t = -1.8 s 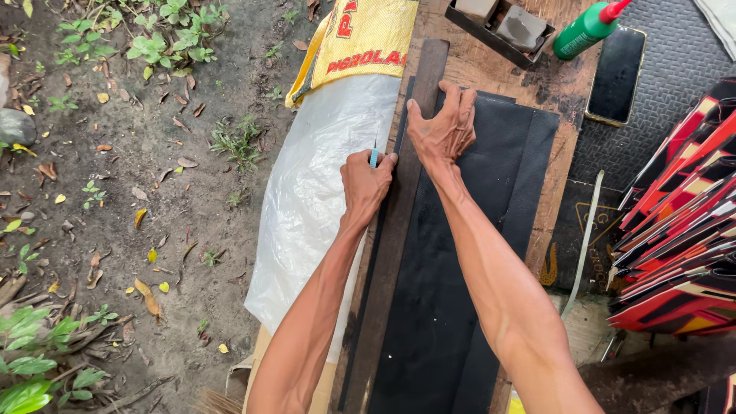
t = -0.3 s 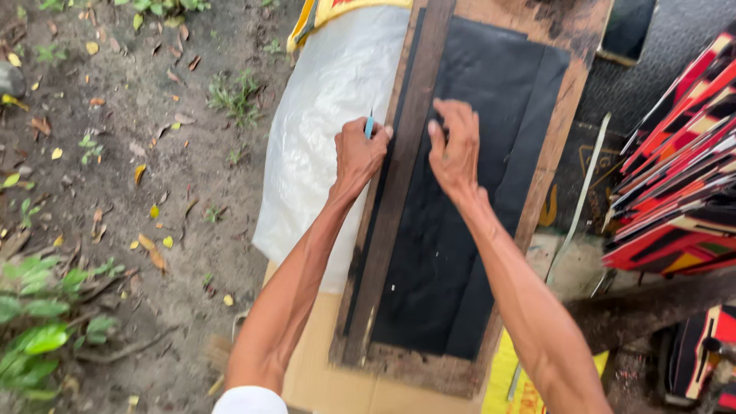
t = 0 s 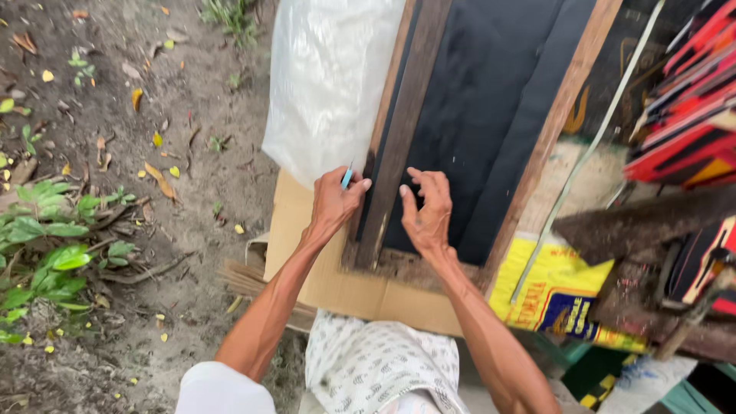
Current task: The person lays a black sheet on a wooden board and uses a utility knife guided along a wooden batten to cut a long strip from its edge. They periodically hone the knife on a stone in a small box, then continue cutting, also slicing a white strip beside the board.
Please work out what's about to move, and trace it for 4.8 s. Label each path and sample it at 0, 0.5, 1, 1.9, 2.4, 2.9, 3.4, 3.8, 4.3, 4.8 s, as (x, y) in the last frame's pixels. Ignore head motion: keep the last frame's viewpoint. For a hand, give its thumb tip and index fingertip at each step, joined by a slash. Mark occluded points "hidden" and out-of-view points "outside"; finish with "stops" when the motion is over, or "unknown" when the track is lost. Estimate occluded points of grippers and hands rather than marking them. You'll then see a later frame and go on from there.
blue-handled utility knife: (346, 179) (332, 241) (332, 241) (382, 126) (378, 122) outside outside outside outside outside
long dark wooden batten: (413, 83) (410, 107) (414, 94) (418, 64) (419, 58) (419, 52) stops
left hand: (366, 182)/(357, 186) (352, 241)/(344, 239) (353, 241)/(344, 241) (404, 118)/(394, 130) (400, 106)/(389, 120) outside outside outside outside outside
right hand: (406, 195)/(411, 174) (361, 247)/(388, 218) (360, 245)/(388, 216) outside outside outside outside outside stops

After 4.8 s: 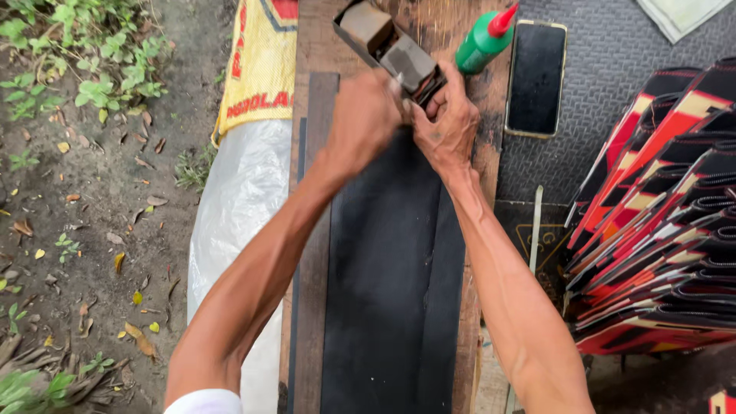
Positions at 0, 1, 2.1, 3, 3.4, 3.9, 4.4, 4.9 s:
blue-handled utility knife: (389, 89) (380, 84) (266, 108) (254, 193) (257, 182) (262, 203) (268, 217) (285, 169)
small dark box with sharpening stones: (390, 51) (391, 51) (379, 62) stops
left hand: (391, 95)/(385, 101) (373, 81)/(370, 89) (277, 97)/(272, 113) (259, 194)/(257, 188) (258, 184)/(260, 184) (274, 203)/(274, 192) (263, 213)/(269, 221) (282, 165)/(287, 154)
right hand: (416, 105)/(444, 59) (410, 102)/(440, 58) (310, 217)/(316, 167) (321, 221)/(323, 158) (319, 221)/(326, 157) (319, 223)/(328, 156) (321, 221)/(330, 155) (327, 223)/(324, 139)

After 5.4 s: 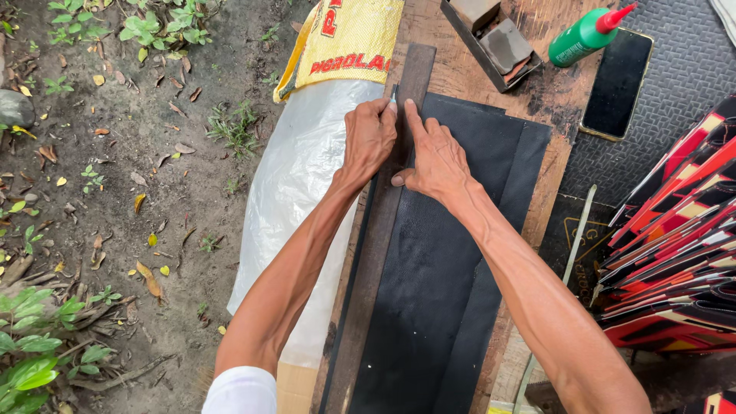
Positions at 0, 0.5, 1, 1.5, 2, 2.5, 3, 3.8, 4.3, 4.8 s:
blue-handled utility knife: (390, 110) (390, 106) (394, 105) (394, 107) (392, 119) (385, 148) (384, 158) (373, 201) (375, 201) (366, 239)
left hand: (390, 103)/(389, 117) (396, 99)/(387, 117) (405, 113)/(393, 124) (405, 113)/(396, 121) (403, 125)/(392, 135) (397, 156)/(388, 166) (395, 166)/(388, 172) (383, 209)/(377, 215) (383, 207)/(378, 214) (373, 247)/(367, 255)
right hand: (397, 185)/(415, 100) (399, 181)/(413, 99) (403, 178)/(411, 98) (403, 177)/(411, 98) (410, 171)/(411, 99) (414, 169)/(399, 106) (404, 173)/(393, 112) (394, 242)/(380, 180) (388, 231)/(379, 173) (384, 246)/(379, 172)

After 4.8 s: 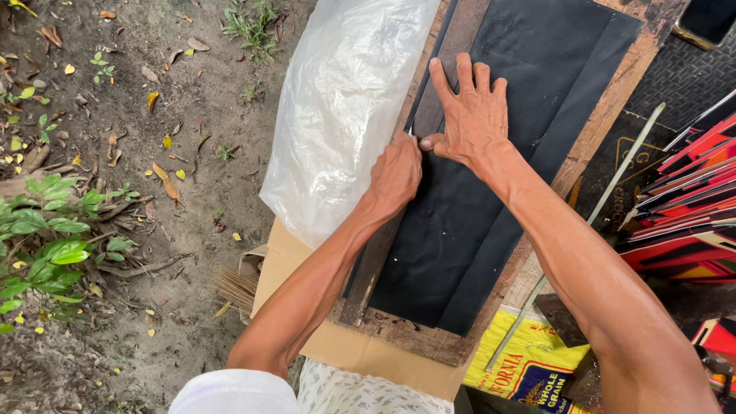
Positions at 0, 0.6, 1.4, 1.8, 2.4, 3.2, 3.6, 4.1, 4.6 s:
blue-handled utility knife: (409, 137) (398, 170) (397, 172) (379, 220) (376, 229) (363, 259) (360, 269) (349, 299) (346, 306)
left hand: (416, 145)/(407, 155) (403, 178)/(395, 182) (402, 182)/(397, 186) (384, 226)/(376, 232) (381, 235)/(374, 240) (368, 269)/(362, 270) (364, 280)/(358, 277) (352, 307)/(346, 308) (350, 317)/(344, 318)
right hand: (426, 146)/(436, 60) (418, 174)/(418, 120) (408, 195)/(405, 138) (397, 201)/(405, 135) (395, 248)/(381, 207) (382, 250)/(381, 199) (376, 278)/(365, 235) (369, 283)/(365, 233) (368, 282)/(365, 233)

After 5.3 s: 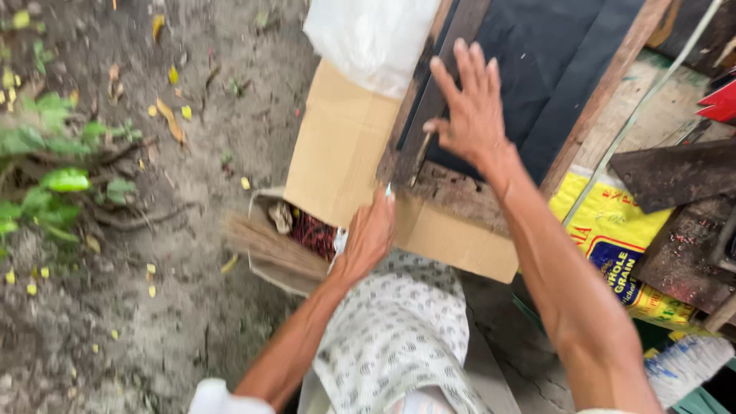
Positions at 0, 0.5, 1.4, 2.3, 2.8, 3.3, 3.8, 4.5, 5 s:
blue-handled utility knife: (388, 193) (393, 149) (380, 108) (390, 135) (368, 108) (373, 131) (362, 126) (371, 123) (366, 127)
long narrow black strip: hidden (445, 18) outside outside outside outside stops
left hand: (391, 197)/(385, 195) (403, 149)/(401, 147) (393, 105)/(395, 108) (403, 138)/(396, 144) (402, 112)/(398, 119) (392, 135)/(391, 138) (388, 128)/(385, 126) (392, 122)/(388, 130) (384, 132)/(377, 142)
right hand: (427, 127)/(436, 63) (422, 151)/(432, 112) (420, 152)/(432, 111) (420, 153)/(432, 111) (420, 152)/(432, 112) (409, 156)/(413, 137) (399, 155)/(402, 150) (415, 148)/(418, 141) (399, 150)/(404, 149)

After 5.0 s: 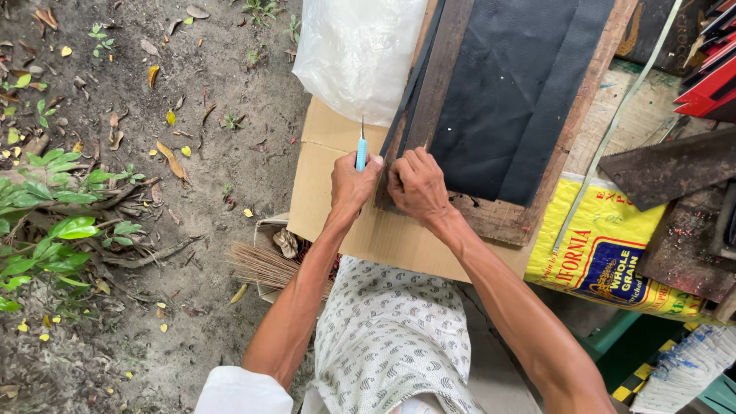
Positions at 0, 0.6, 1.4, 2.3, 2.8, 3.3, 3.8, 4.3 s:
blue-handled utility knife: (361, 155) (410, 115) (420, 87) (404, 147) (394, 188) (371, 192) (369, 156) (368, 150)
left hand: (379, 158)/(373, 167) (411, 114)/(412, 127) (422, 83)/(415, 103) (410, 151)/(402, 164) (400, 193)/(392, 202) (380, 189)/(375, 201) (384, 156)/(379, 158) (387, 152)/(386, 157)
right hand: (395, 174)/(399, 173) (420, 153)/(437, 78) (431, 133)/(445, 48) (428, 136)/(441, 52) (419, 157)/(422, 75) (406, 167)/(406, 143) (400, 180)/(401, 172) (404, 158)/(409, 159)

